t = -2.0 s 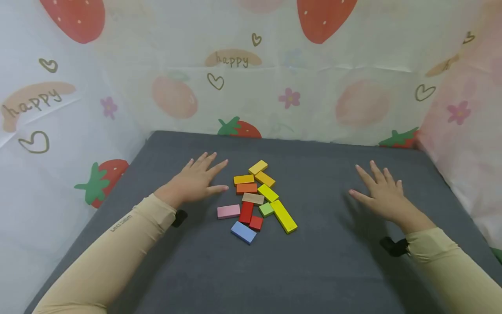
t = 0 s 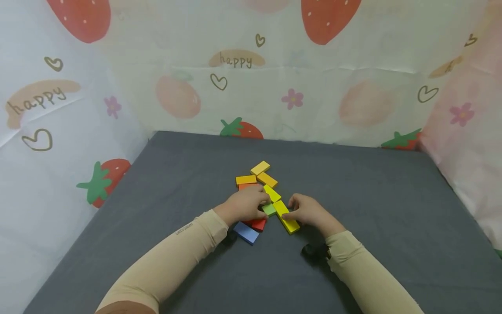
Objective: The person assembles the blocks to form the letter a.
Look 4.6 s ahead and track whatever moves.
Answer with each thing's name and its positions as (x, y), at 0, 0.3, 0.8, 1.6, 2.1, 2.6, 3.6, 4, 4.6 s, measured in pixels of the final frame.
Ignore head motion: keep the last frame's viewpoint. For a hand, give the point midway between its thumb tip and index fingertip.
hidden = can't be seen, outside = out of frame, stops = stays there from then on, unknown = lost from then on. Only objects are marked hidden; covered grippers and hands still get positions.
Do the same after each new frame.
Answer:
long yellow block: (286, 217) (287, 217) (286, 217) (288, 217) (297, 213) (317, 200) (330, 194) (329, 196) (329, 201)
small green block: (269, 210) (269, 210) (270, 211) (273, 214) (277, 215) (304, 219) (333, 222) stops
left hand: (264, 209) (266, 209) (266, 210) (270, 209) (276, 209) (299, 212) (319, 216) stops
right hand: (281, 209) (280, 211) (280, 212) (281, 212) (291, 208) (309, 196) (321, 190) (321, 192) (322, 200)

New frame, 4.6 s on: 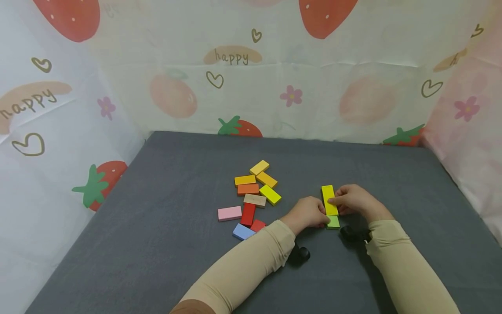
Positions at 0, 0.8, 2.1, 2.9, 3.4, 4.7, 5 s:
left hand: (318, 216) (318, 213) (319, 218) (311, 213) (281, 189) (263, 187) (263, 188)
right hand: (323, 200) (325, 209) (326, 211) (325, 203) stops

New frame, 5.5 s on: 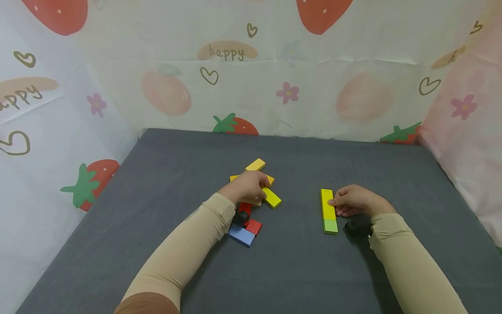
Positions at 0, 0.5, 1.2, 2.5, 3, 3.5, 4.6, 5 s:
short bright yellow block: (271, 198) (272, 197) (273, 197) (279, 194) (296, 186) (308, 188) stops
left hand: (263, 190) (264, 190) (264, 192) (270, 193) (287, 186) (299, 185) stops

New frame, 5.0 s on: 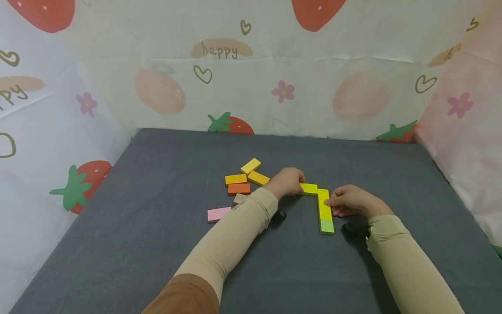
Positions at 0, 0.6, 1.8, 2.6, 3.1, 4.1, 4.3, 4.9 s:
orange-yellow block: (236, 179) (236, 179) (236, 179) (238, 179) (239, 179) (236, 176) (238, 173) (252, 172)
left hand: (298, 186) (297, 185) (254, 168) (237, 175) (236, 178) (235, 173) (236, 170) (251, 168)

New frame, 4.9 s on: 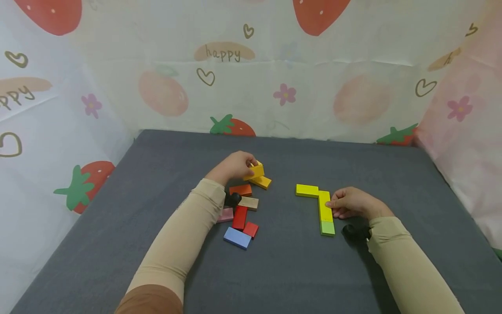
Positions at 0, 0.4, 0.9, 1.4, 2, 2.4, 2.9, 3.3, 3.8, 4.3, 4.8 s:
orange-yellow block: (254, 173) (268, 174) (280, 183) (284, 186) (285, 187) (286, 188) (288, 189) (289, 189) stops
left hand: (252, 169) (264, 171) (276, 178) (280, 183) (281, 183) (281, 184) (283, 184) (285, 186) (288, 187) stops

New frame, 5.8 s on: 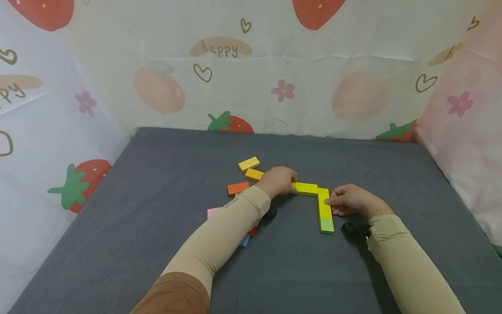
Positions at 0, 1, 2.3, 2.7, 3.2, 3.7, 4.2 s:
left hand: (290, 188) (287, 185) (253, 168) (252, 171) (252, 176) stops

